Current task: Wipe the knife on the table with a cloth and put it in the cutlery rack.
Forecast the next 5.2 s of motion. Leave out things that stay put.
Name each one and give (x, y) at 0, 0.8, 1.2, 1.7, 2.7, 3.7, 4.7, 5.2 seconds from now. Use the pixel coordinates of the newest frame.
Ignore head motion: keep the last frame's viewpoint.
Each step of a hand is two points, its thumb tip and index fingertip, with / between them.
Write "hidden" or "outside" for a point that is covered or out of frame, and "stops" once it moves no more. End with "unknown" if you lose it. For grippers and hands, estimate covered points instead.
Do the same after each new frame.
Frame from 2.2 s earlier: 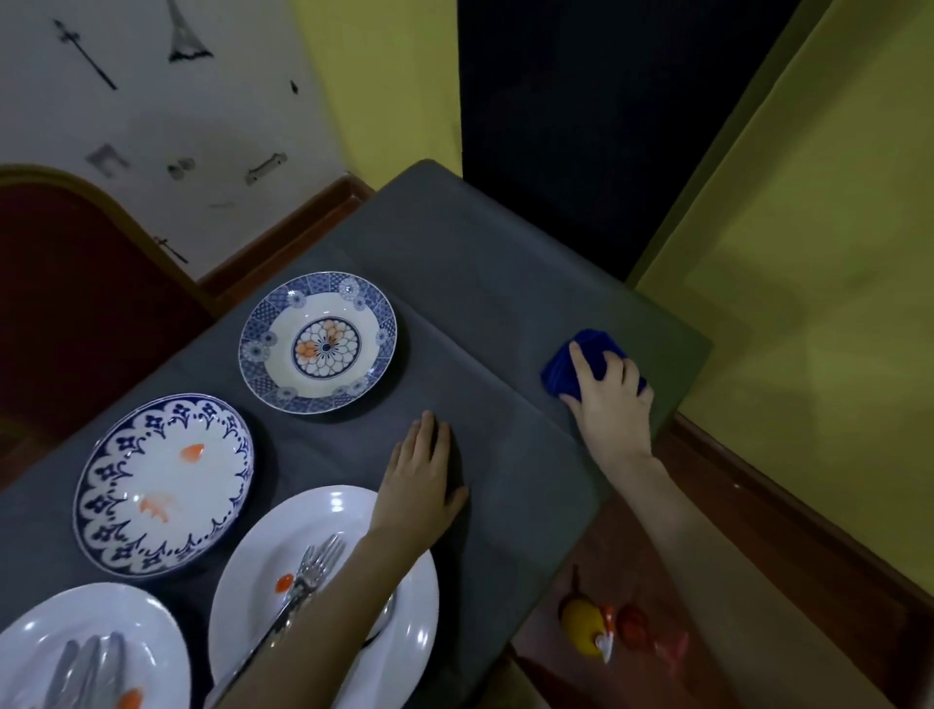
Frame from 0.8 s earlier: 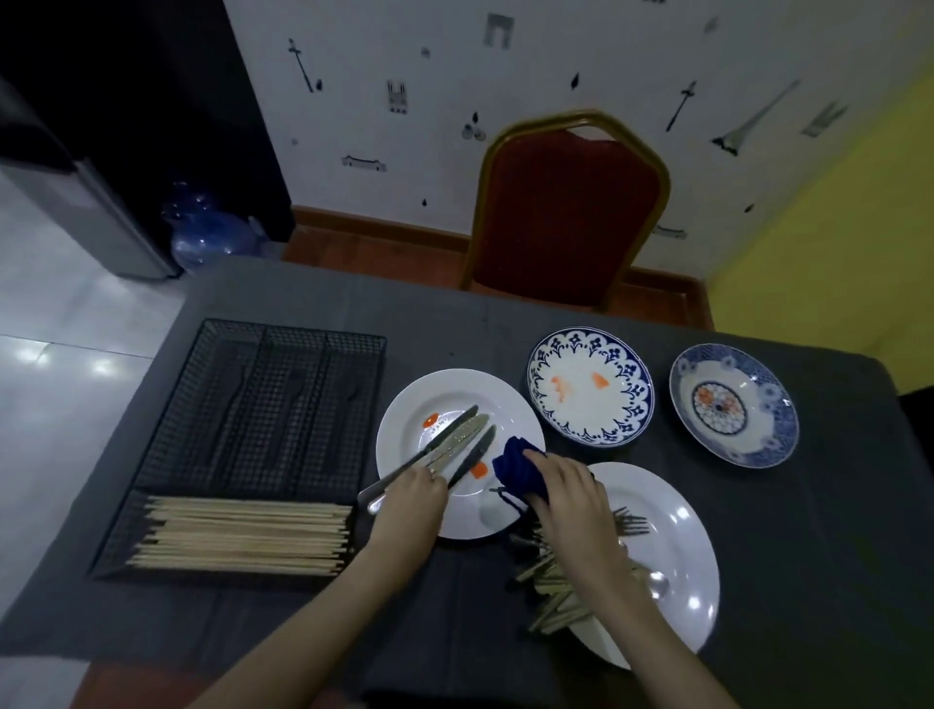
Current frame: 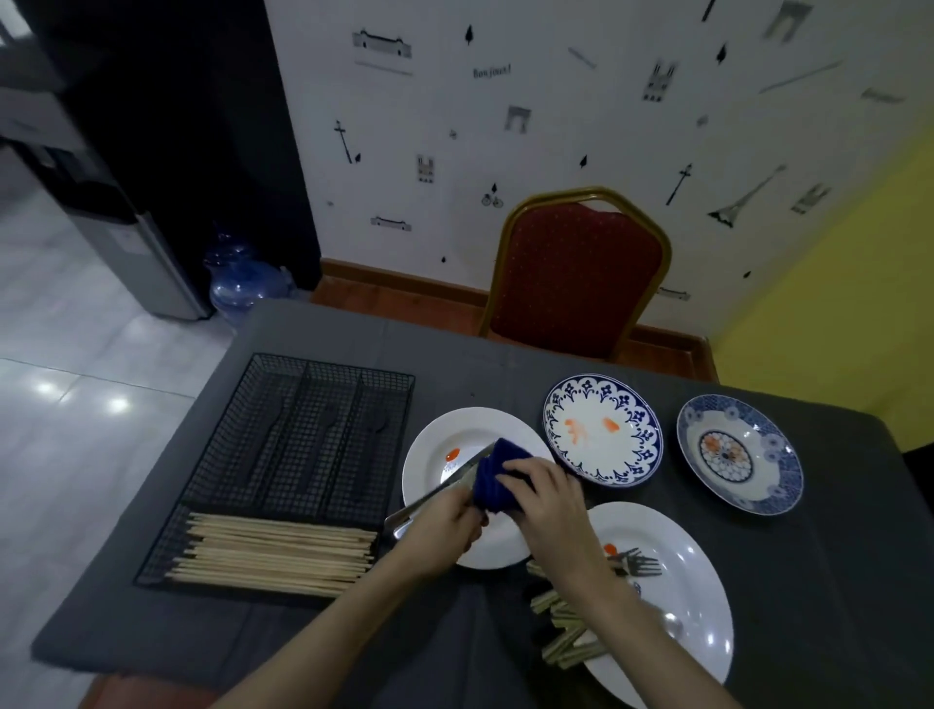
dark blue cloth: (501, 475) (472, 451) (473, 450) (485, 425) (461, 433) (490, 424) (411, 418) (381, 440)
silver table knife: (441, 488) (450, 487) (446, 486) (448, 479) (435, 478) (449, 472) (248, 444) (257, 419)
left hand: (479, 507)/(492, 517) (452, 492)/(468, 511) (451, 484)/(466, 505) (437, 484)/(451, 508) (425, 481)/(435, 498) (434, 479)/(446, 496) (236, 481)/(257, 480) (236, 447)/(241, 464)
right hand: (507, 515)/(505, 477) (487, 480)/(478, 449) (487, 483)/(475, 445) (504, 455)/(486, 422) (473, 471)/(465, 428) (504, 461)/(501, 414) (421, 432)/(414, 388) (402, 469)/(384, 423)

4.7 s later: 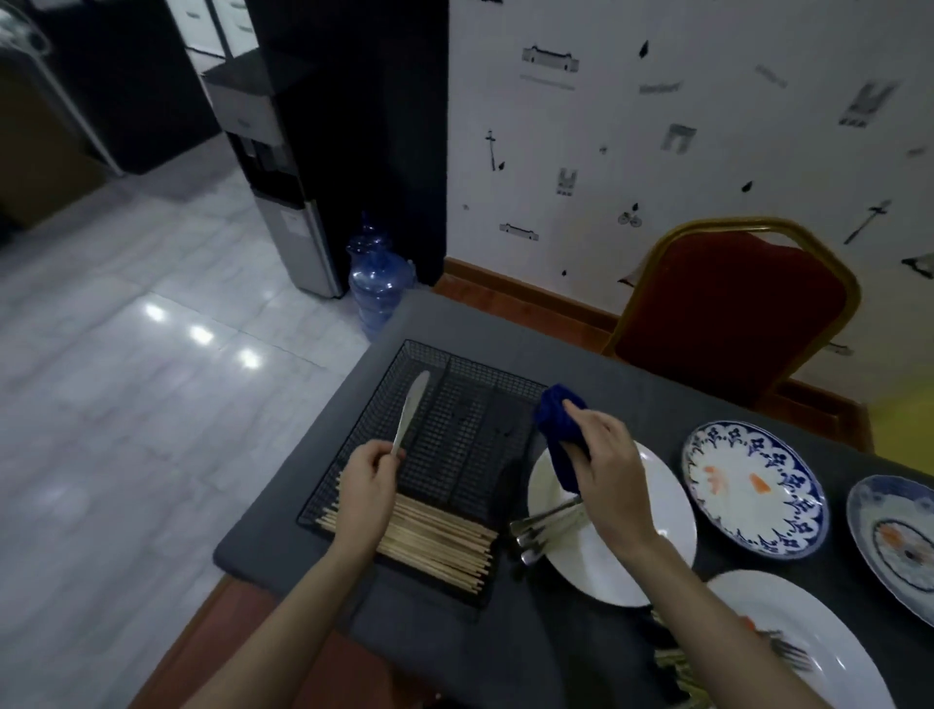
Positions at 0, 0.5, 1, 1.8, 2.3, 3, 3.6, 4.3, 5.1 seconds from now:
dark blue cloth: (560, 431) (526, 446) (589, 476) (716, 560) (676, 497) (623, 444) (612, 474) (630, 450) (640, 456)
silver table knife: (404, 422) (403, 399) (404, 420) stops
silver table knife: hidden hidden hidden (573, 510) (593, 466) (580, 466) (586, 494) (598, 478) (596, 487)
left hand: (392, 453)/(409, 457) (384, 422)/(390, 438) (477, 436)/(484, 431) (562, 499)/(547, 503) (578, 472)/(577, 485) (563, 470)/(575, 492) (574, 494)/(581, 512) (579, 482)/(592, 500) (579, 495)/(590, 519)
right hand: (568, 447)/(569, 403) (541, 479)/(532, 431) (596, 509)/(596, 462) (718, 586)/(734, 543) (679, 522)/(693, 479) (629, 468)/(635, 441) (615, 476)/(617, 459) (637, 474)/(640, 444) (651, 490)/(645, 453)

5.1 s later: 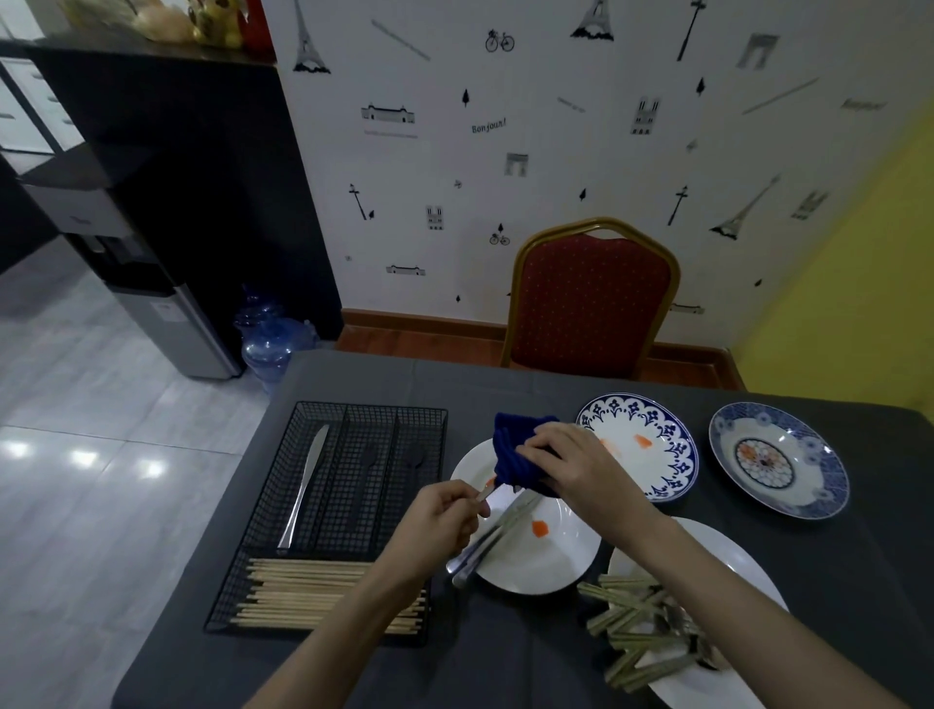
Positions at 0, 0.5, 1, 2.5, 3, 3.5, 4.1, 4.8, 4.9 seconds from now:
dark blue cloth: (522, 449) (576, 428) (528, 432) (464, 447) (468, 475) (532, 484) (540, 492) (582, 473) (588, 455)
silver table knife: (486, 490) (472, 463) (505, 472) (279, 472) (284, 469) (303, 467) (294, 481) stops
silver table knife: (487, 532) (487, 532) (487, 532) (487, 532) (487, 532) (487, 532) (487, 532) (484, 482) (492, 478)
left hand: (472, 502)/(487, 521) (446, 479)/(470, 505) (492, 484)/(499, 501) (295, 503)/(310, 508) (300, 510)/(300, 517) (294, 489)/(301, 496) (423, 486)/(430, 484) (467, 501)/(470, 515) (474, 491)/(488, 512)
right hand: (539, 477)/(524, 445) (584, 442)/(580, 416) (540, 464)/(536, 425) (480, 455)/(470, 426) (486, 484)/(468, 452) (545, 482)/(537, 456) (555, 485)/(545, 465) (610, 463)/(603, 453) (607, 435)/(602, 427)

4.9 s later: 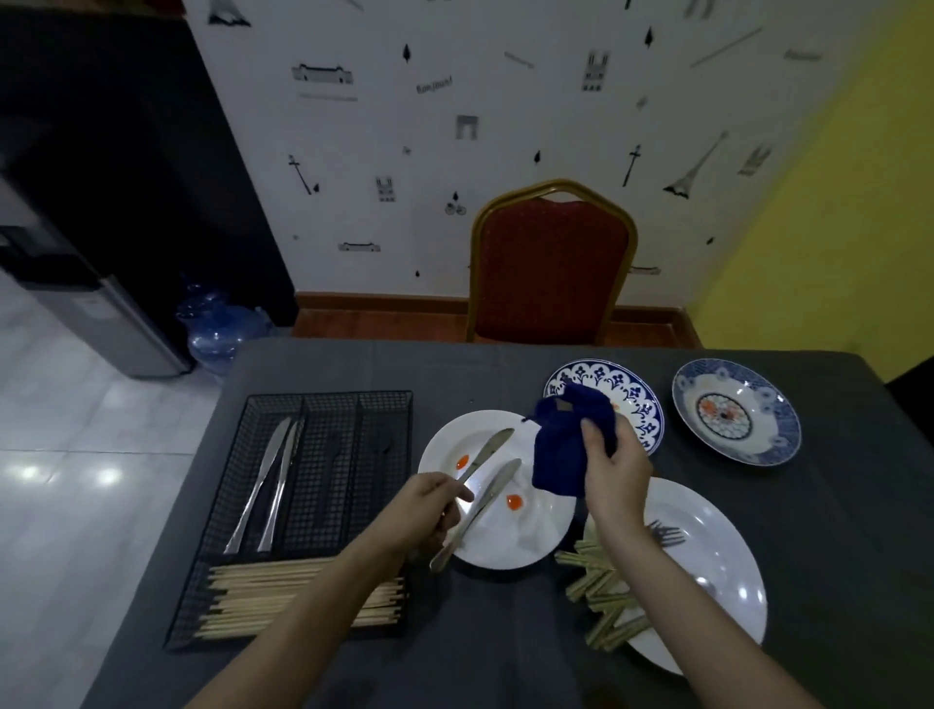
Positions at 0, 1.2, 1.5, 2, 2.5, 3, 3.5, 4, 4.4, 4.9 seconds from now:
dark blue cloth: (569, 437) (489, 430) (500, 418) (537, 421) (520, 387) (481, 401) (458, 436) (478, 445) (483, 421) (450, 448)
silver table knife: (473, 466) (454, 473) (459, 470) (441, 432) (449, 436) (448, 453) (435, 480) (442, 485) (421, 483) (252, 475)
left hand: (455, 481)/(470, 502) (445, 482)/(465, 502) (444, 485)/(466, 501) (419, 464)/(444, 483) (436, 467)/(448, 482) (440, 464)/(456, 490) (437, 472)/(452, 494) (443, 486)/(457, 509) (404, 505)/(417, 529) (254, 507)/(267, 515)
right hand: (587, 416)/(582, 408) (520, 439)/(485, 414) (531, 422)/(495, 403) (550, 420)/(541, 402) (543, 385)/(533, 363) (506, 433)/(482, 393) (491, 461)/(461, 433) (511, 475)/(477, 443) (513, 438)/(491, 403) (473, 437)/(453, 415)

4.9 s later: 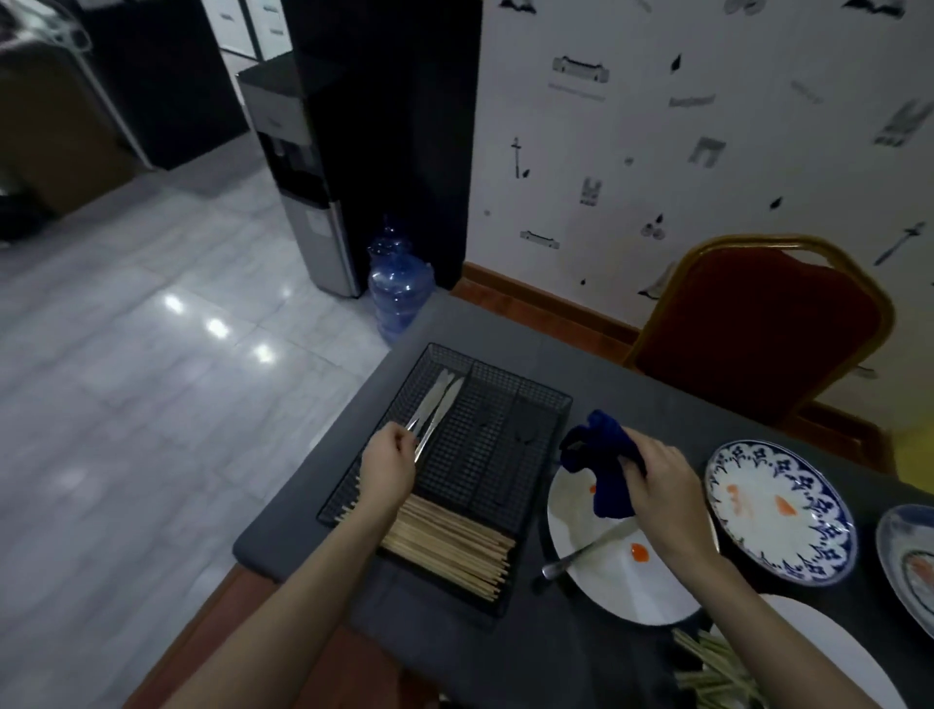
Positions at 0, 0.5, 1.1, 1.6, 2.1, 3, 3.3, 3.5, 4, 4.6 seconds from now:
dark blue cloth: (601, 459) (644, 489) (690, 531) (756, 568) (668, 470) (650, 442) (639, 440) (670, 429) (681, 425) (758, 453)
silver table knife: (588, 548) (588, 548) (588, 548) (610, 533) (636, 500) (635, 474) (617, 465) (646, 462) (657, 462) (672, 440)
left hand: (408, 434)/(416, 445) (414, 433)/(422, 448) (529, 457)/(531, 460) (586, 529)/(578, 531) (621, 504)/(634, 525) (623, 475)/(640, 499) (618, 467)/(634, 484) (618, 465)/(633, 491) (619, 464)/(636, 493) (612, 439)/(614, 481)
right hand: (629, 459)/(616, 428) (669, 492)/(659, 456) (719, 539)/(717, 504) (786, 581)/(785, 545) (682, 496)/(681, 456) (670, 481)/(660, 438) (656, 481)/(647, 439) (684, 461)/(682, 420) (709, 452)/(703, 410) (788, 458)/(791, 433)

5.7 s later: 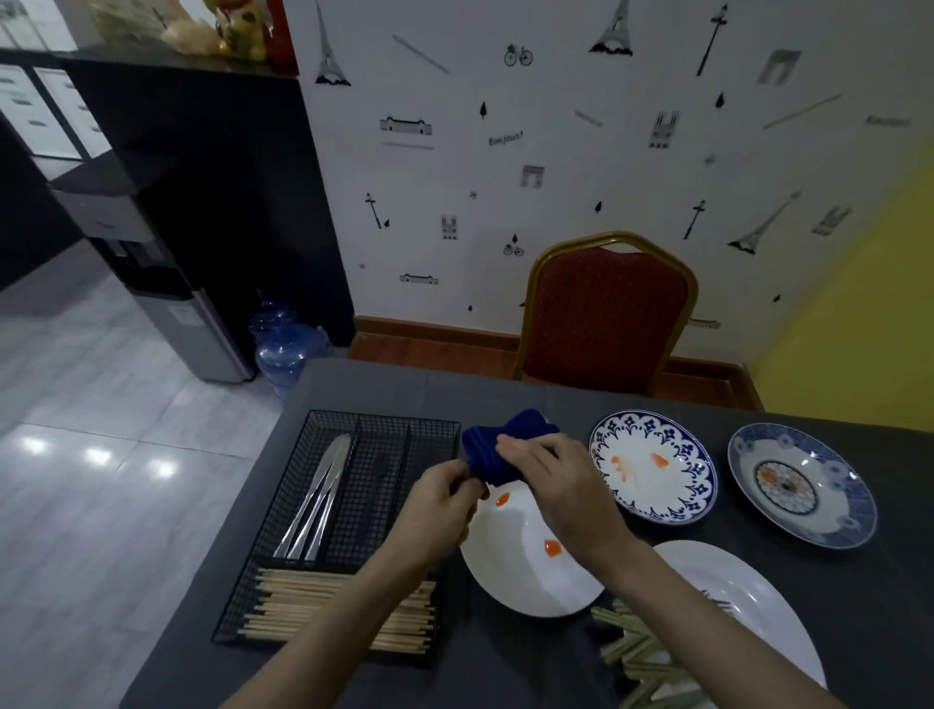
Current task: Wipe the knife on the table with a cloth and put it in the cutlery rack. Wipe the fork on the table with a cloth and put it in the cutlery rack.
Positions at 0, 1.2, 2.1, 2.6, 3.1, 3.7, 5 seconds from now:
dark blue cloth: (504, 444) (481, 474) (829, 634) (857, 640) (838, 537) (645, 465) (635, 459)
silver table knife: (473, 477) (310, 471) (347, 494) stops
silver fork: hidden hidden (654, 622) (651, 627) (673, 527) (625, 499) (622, 492)
left hand: (479, 478)/(491, 490) (302, 495)/(303, 518) (654, 594)/(646, 587) (662, 594)/(645, 584) (655, 526)/(647, 541) (624, 495)/(642, 513) (602, 500)/(626, 513)
right hand: (525, 481)/(504, 442) (503, 472)/(483, 453) (873, 653)/(865, 614) (900, 657)/(888, 619) (871, 539)/(870, 512) (671, 493)/(663, 450) (671, 479)/(646, 446)

